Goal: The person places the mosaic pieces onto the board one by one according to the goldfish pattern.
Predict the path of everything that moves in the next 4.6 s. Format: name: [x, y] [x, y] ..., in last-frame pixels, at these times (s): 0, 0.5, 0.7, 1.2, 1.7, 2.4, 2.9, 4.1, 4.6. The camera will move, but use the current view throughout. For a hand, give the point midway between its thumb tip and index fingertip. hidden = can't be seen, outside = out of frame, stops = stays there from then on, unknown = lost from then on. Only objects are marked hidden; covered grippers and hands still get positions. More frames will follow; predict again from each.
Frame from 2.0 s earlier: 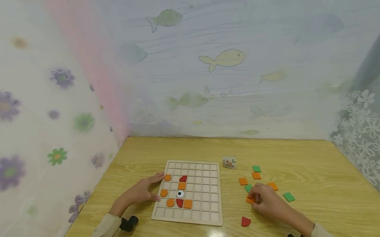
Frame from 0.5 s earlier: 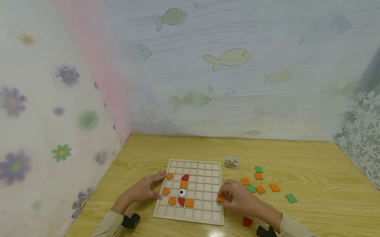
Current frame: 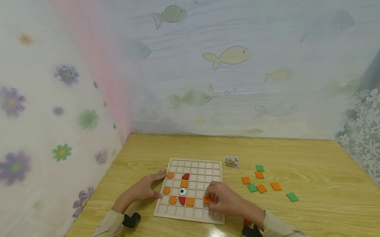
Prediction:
orange square tile: [207, 200] [200, 204] stops
right hand: [207, 202] [198, 205] [198, 204] [201, 202] [216, 200] [239, 190] [257, 186] [270, 188] [266, 186]

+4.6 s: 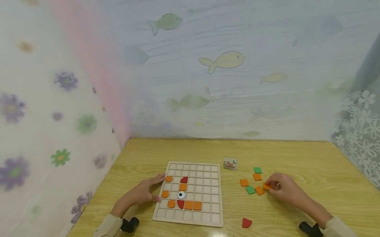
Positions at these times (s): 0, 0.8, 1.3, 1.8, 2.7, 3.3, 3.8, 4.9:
orange square tile: [267, 186] [240, 183] [225, 183] [212, 188] [196, 195] [190, 196] stops
right hand: [264, 187] [237, 184] [224, 184] [211, 188] [195, 197] [187, 197] [190, 195] [229, 186]

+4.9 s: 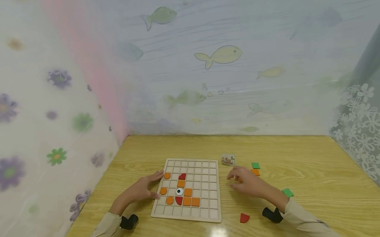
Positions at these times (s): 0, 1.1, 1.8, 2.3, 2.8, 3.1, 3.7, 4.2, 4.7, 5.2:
orange square tile: hidden [257, 185] [257, 188] [257, 187] [246, 186] [236, 186] [220, 187] [207, 189] [196, 193] [195, 193]
right hand: [226, 182] [251, 185] [254, 188] [255, 186] [244, 186] [235, 186] [218, 188] [205, 191] [195, 193] [193, 193]

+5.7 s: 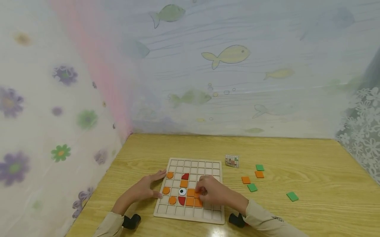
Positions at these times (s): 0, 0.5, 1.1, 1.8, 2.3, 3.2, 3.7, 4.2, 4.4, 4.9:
orange square tile: [259, 174] [259, 174] [259, 174] [259, 174] [260, 175] [262, 175] [262, 177] [260, 179] [258, 178] [244, 180]
right hand: [195, 195] [197, 193] [199, 194] [218, 188] [236, 180] [258, 178] [259, 178] [258, 180] [255, 179] [242, 180]

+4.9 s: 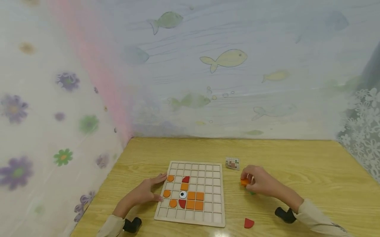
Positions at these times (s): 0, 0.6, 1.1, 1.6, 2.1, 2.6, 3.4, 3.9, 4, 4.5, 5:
orange square tile: [244, 182] [223, 183] [206, 183] [197, 186] [192, 188] stops
right hand: [242, 183] [221, 184] [204, 185] [195, 188] [191, 188] [190, 187] [209, 184] [231, 184] [236, 183] [244, 183] [242, 183]

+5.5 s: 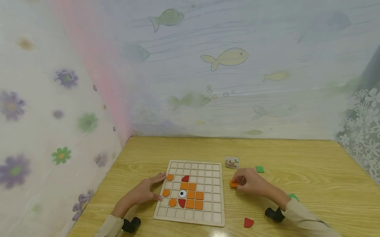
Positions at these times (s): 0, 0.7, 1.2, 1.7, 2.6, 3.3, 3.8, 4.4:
orange square tile: [234, 185] [216, 187] [205, 187] [200, 187] stops
right hand: [233, 184] [215, 187] [204, 188] [199, 188] [201, 189] [225, 199] [240, 213] [240, 222]

